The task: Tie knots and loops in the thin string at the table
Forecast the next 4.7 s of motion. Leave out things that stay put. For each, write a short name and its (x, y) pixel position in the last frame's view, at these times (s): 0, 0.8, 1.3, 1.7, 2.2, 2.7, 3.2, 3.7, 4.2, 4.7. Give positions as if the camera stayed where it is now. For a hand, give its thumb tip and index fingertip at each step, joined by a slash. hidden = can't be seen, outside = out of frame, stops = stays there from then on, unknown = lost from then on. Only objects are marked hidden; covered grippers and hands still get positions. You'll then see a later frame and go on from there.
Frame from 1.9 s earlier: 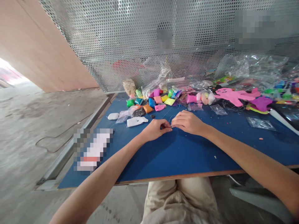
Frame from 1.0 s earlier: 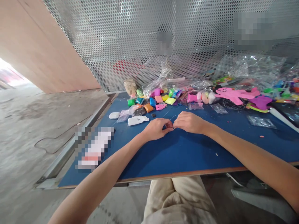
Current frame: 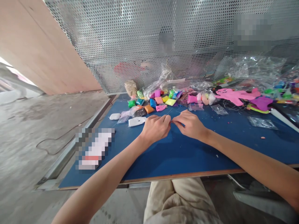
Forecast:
thin pale string: (171, 118) (174, 112) (172, 116) (173, 116) (173, 120) (173, 121) (174, 120) (173, 123) stops
left hand: (168, 123)/(167, 124) (171, 122)/(174, 121) (174, 128)/(173, 128) (174, 127)/(173, 127) (171, 123)/(172, 122) (173, 125)/(171, 124) (174, 125)/(172, 124) (173, 126)/(172, 125) (172, 126)/(170, 126) (170, 127)/(169, 128)
right hand: (175, 122)/(173, 123) (181, 120)/(176, 122) (178, 126)/(175, 127) (177, 126)/(175, 126) (177, 121)/(174, 120) (178, 123)/(176, 121) (178, 122)/(174, 121) (177, 123)/(174, 124) stops

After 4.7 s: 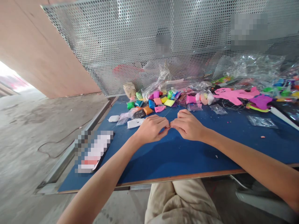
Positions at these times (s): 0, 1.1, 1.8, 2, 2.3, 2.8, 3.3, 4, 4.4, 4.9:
thin pale string: (170, 126) (168, 130) (169, 128) (168, 128) (168, 129) (166, 130) (168, 129) (168, 131) stops
left hand: (168, 128)/(167, 130) (169, 122)/(168, 123) (171, 122)/(170, 123) (170, 121)/(169, 120) (168, 122)/(169, 118) (168, 122)/(170, 121) (166, 121)/(171, 118) (166, 122)/(172, 118) (165, 121)/(172, 118) (163, 120)/(170, 117)

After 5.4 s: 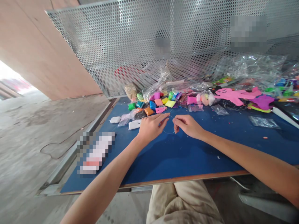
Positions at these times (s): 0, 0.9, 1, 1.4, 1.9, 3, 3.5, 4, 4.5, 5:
thin pale string: (169, 129) (171, 120) (170, 121) (171, 121) (173, 116) (174, 125) (172, 127) (173, 129) (172, 125) (173, 124)
left hand: (167, 120)/(170, 114) (168, 118)/(170, 117) (169, 119)/(172, 118) (171, 121)/(173, 119) (171, 123)/(170, 122) (168, 128)/(170, 128) (171, 131)/(170, 130) (172, 132)/(171, 131) (169, 130)/(170, 131) (167, 131)/(168, 132)
right hand: (174, 121)/(176, 129) (178, 118)/(172, 119) (177, 120)/(171, 120) (178, 119)/(172, 120) (181, 109)/(177, 111) (177, 128)/(172, 125) (176, 134)/(175, 131) (177, 131)/(180, 130) (177, 125)/(177, 126) (178, 128)/(180, 130)

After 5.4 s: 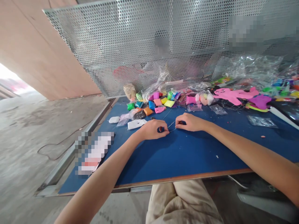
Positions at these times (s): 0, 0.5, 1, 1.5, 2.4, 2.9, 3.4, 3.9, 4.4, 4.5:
thin pale string: (171, 125) (172, 123) (172, 128) (173, 123) (172, 122) (170, 118) (170, 118) stops
left hand: (167, 133)/(168, 134) (170, 131)/(168, 132) (168, 121)/(169, 118) (166, 118)/(167, 114) (169, 122)/(170, 114) (165, 117)/(166, 116) (167, 120)/(170, 119) (169, 121)/(171, 120) stops
right hand: (177, 127)/(179, 129) (175, 127)/(179, 127) (177, 123)/(179, 125) (176, 116)/(176, 122) (175, 118)/(174, 118) (175, 117)/(174, 117) (177, 118)/(172, 115) (176, 123)/(170, 121) (174, 123)/(172, 122) (174, 123)/(173, 122)

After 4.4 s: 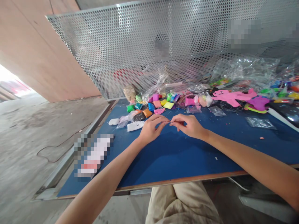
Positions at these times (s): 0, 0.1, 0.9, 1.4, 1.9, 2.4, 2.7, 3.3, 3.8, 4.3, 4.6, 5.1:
left hand: (167, 123)/(171, 123) (167, 123)/(171, 123) (168, 127)/(170, 126) (168, 128)/(170, 127) (170, 128)/(168, 129) (170, 126)/(167, 127) (169, 126)/(167, 127) (166, 131)/(167, 131) (166, 133)/(167, 132) (167, 134)/(170, 132) (169, 128)/(172, 127) (168, 127)/(171, 126)
right hand: (173, 125)/(171, 124) (173, 125)/(172, 124) (175, 126)/(172, 126) (175, 125)/(171, 125) (174, 125)/(171, 126) (173, 124)/(171, 124) (174, 123)/(172, 122) (174, 127)/(171, 129) (172, 128)/(171, 131) (173, 126)/(171, 127) (174, 124)/(172, 124) (176, 124)/(171, 123)

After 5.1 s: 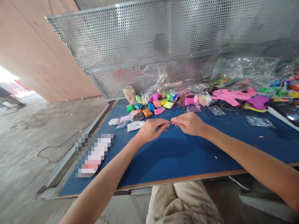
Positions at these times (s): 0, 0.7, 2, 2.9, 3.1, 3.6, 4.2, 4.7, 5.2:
thin pale string: (171, 121) (170, 119) (174, 129) (170, 124) (170, 125) (166, 132) (166, 133) (169, 132) (169, 132)
left hand: (168, 126)/(171, 125) (171, 128)/(171, 127) (173, 130)/(171, 130) (167, 125)/(170, 124) (167, 126)/(171, 124) (168, 124)/(169, 127) (170, 126)/(169, 130) stops
right hand: (175, 123)/(171, 123) (176, 123)/(174, 124) (175, 123)/(172, 123) (174, 125)/(172, 123) (174, 127)/(172, 124) (172, 130)/(170, 125) (171, 129)/(170, 127) (171, 130)/(170, 129) (171, 130)/(170, 131)

